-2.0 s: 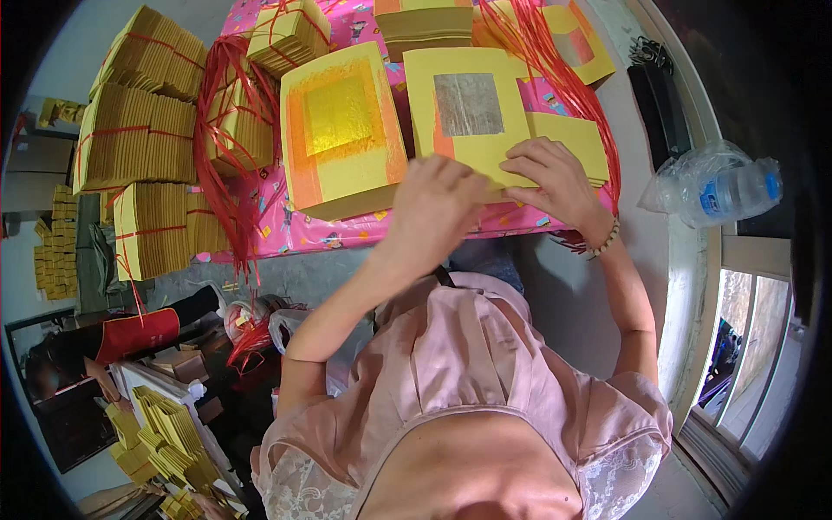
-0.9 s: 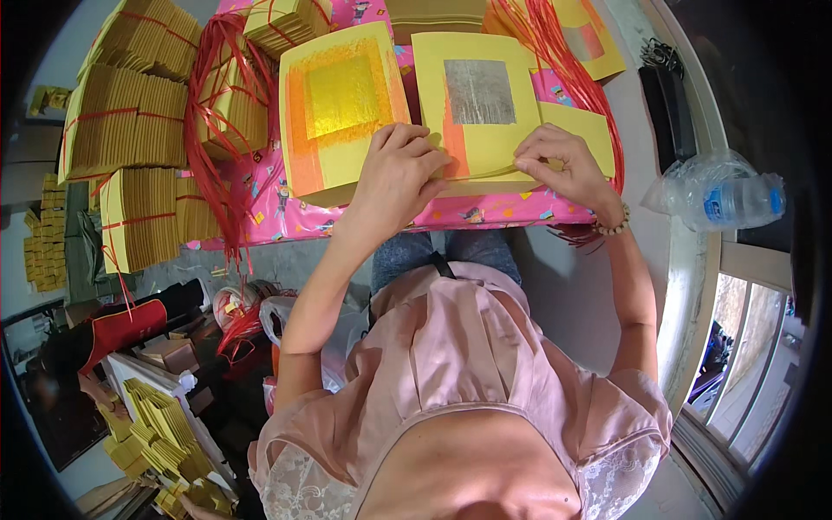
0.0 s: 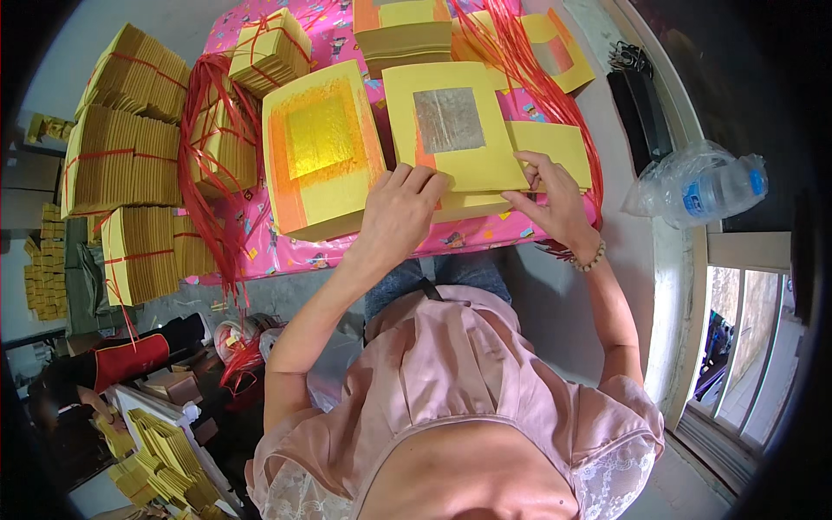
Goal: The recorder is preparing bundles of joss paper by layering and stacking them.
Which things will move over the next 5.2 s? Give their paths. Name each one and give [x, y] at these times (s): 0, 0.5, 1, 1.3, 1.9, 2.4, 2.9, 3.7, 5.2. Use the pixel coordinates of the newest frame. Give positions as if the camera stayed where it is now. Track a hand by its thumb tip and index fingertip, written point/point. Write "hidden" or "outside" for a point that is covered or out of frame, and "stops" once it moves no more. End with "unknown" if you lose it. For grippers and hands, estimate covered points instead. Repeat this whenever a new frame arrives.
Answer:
yellow joss paper sheets with silver foil: [451, 127] [451, 124] [452, 126] [451, 125] [446, 122] [445, 92] stops
left hand: [431, 198]/[442, 180] [433, 193]/[447, 162] [402, 191]/[428, 153] [404, 189]/[425, 158] [426, 176]/[424, 166] [451, 165]/[455, 110] [454, 159]/[451, 99] [454, 159]/[452, 107] [445, 162]/[427, 117]
right hand: [510, 195]/[519, 157] [513, 184]/[516, 171] [515, 184]/[517, 167] [512, 184]/[517, 168] [488, 188]/[489, 167] [469, 81]/[470, 73] [448, 69]/[452, 65] [447, 72]/[446, 59] [469, 150]/[457, 115]

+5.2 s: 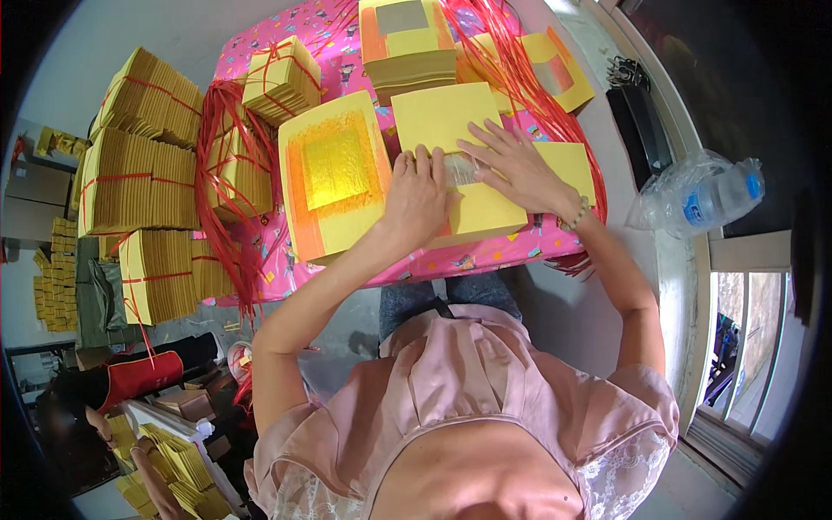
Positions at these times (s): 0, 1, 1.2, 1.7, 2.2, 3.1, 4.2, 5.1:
yellow joss paper sheets with silver foil: [449, 120] [539, 133] [552, 146] [548, 174] [548, 175] [553, 170] stops
left hand: [456, 188]/[437, 145] [518, 159]/[529, 136] [552, 238]/[571, 211] [535, 248]/[549, 213] [536, 242]/[546, 205] [501, 268]/[514, 237] [396, 236]/[381, 187] [430, 238]/[428, 216]
right hand: [478, 175]/[465, 141] [566, 137]/[557, 127] [585, 165]/[582, 149] [574, 183]/[578, 164] [574, 186]/[583, 164] [516, 195]/[512, 177] [495, 228]/[492, 206] [493, 215]/[493, 208]

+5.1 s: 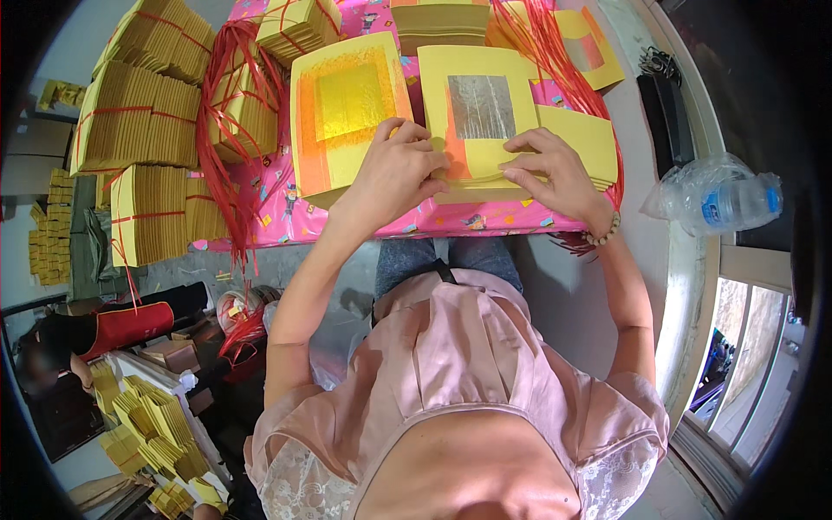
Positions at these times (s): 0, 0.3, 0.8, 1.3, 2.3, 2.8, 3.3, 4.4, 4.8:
yellow joss paper sheets with silver foil: [481, 114] [481, 116] [482, 115] [480, 107] [480, 76] stops
left hand: [442, 189]/[442, 167] [443, 189]/[442, 166] [446, 190]/[447, 162] [466, 173]/[471, 156] [490, 141]/[489, 80] [493, 141]/[486, 83] [500, 149]/[484, 90] [489, 157]/[460, 105] [471, 136]/[456, 96]
right hand: [511, 175]/[511, 168] [511, 175]/[510, 170] [512, 176]/[510, 170] [511, 178]/[513, 155] [487, 51]/[488, 43] [471, 55]/[467, 48] [499, 83]/[493, 62] [497, 150]/[492, 107] [504, 123]/[497, 94]

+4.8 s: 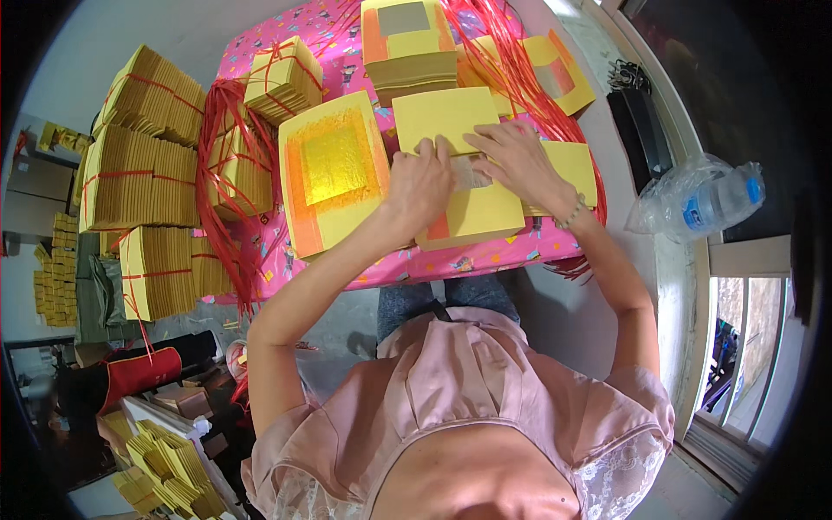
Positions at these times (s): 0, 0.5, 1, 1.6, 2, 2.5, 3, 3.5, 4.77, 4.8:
yellow joss paper sheets with silver foil: [447, 122] [446, 113] [531, 135] [546, 169] stops
left hand: [451, 183]/[432, 145] [434, 138]/[436, 112] [514, 167]/[533, 134] [526, 262]/[548, 233] [534, 226]/[543, 194] [534, 229]/[532, 211] [474, 244]/[473, 211] [426, 241]/[429, 211] [450, 232]/[436, 209] [452, 230]/[435, 210]
right hand: [479, 166]/[470, 138] [474, 143]/[473, 125] [561, 137]/[553, 127] [575, 181]/[578, 167] [575, 184]/[582, 168] [577, 185]/[585, 164] [513, 205]/[513, 185] [490, 227]/[492, 215] [490, 219]/[493, 211] [489, 220]/[493, 210]

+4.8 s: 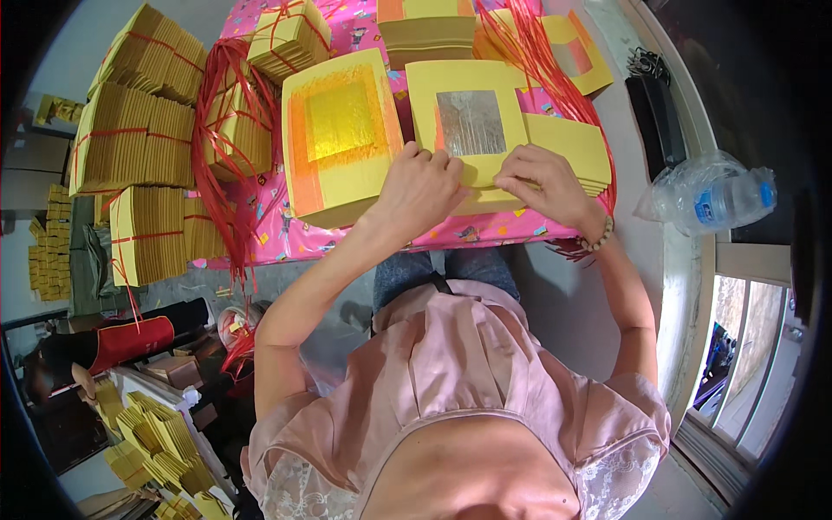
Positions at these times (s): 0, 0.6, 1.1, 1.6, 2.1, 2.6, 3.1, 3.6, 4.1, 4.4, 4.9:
yellow joss paper sheets with silver foil: [471, 127] [467, 93] [467, 88] [465, 89] [464, 89] [461, 86] [462, 86] [461, 85] [461, 82] [462, 76] [557, 105]
left hand: [461, 196]/[445, 174] [465, 142]/[473, 88] [476, 152]/[475, 92] [478, 157]/[473, 95] [485, 162]/[472, 102] [486, 168]/[469, 102] [480, 177]/[455, 112] [479, 180]/[444, 118] [459, 135]/[439, 112] [440, 105]/[441, 85] [525, 122]/[535, 108]
right hand: [502, 189]/[505, 179] [497, 81]/[496, 75] [473, 57]/[476, 57] [458, 67]/[457, 62] [467, 69]/[463, 57] [485, 155]/[485, 106] [478, 159]/[475, 109] [479, 159]/[471, 113] [482, 118]/[477, 100] [482, 112]/[480, 96] [587, 111]/[575, 105]

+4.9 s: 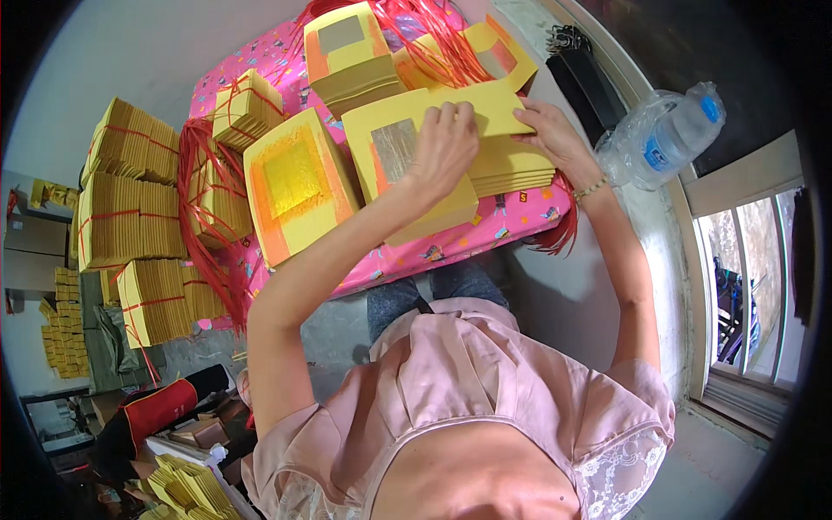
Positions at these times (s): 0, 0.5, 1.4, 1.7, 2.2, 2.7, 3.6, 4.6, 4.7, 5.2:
yellow joss paper sheets with silver foil: [478, 110] [507, 139] [501, 154] [499, 154] [496, 144] stops
yellow joss paper sheets with silver foil: [403, 157] [403, 157] [403, 157] [403, 157] [403, 157] [403, 157] [402, 161] [401, 158] [401, 156] [388, 137]
left hand: [455, 137]/[460, 120] [477, 161]/[481, 134] [480, 171]/[486, 163] [482, 167]/[485, 151] [416, 221]/[415, 190] [392, 234]/[390, 201] [391, 234]/[388, 209] [407, 220]/[391, 199] [410, 219]/[393, 205] [395, 177]/[384, 146]
right hand: [513, 106]/[503, 105] [545, 144]/[543, 132] [515, 160]/[521, 131] [499, 173]/[501, 146] [498, 158]/[497, 135] [464, 215]/[456, 190] [458, 194]/[461, 188] [459, 190]/[462, 184] [461, 192]/[463, 184] [437, 134]/[438, 127]

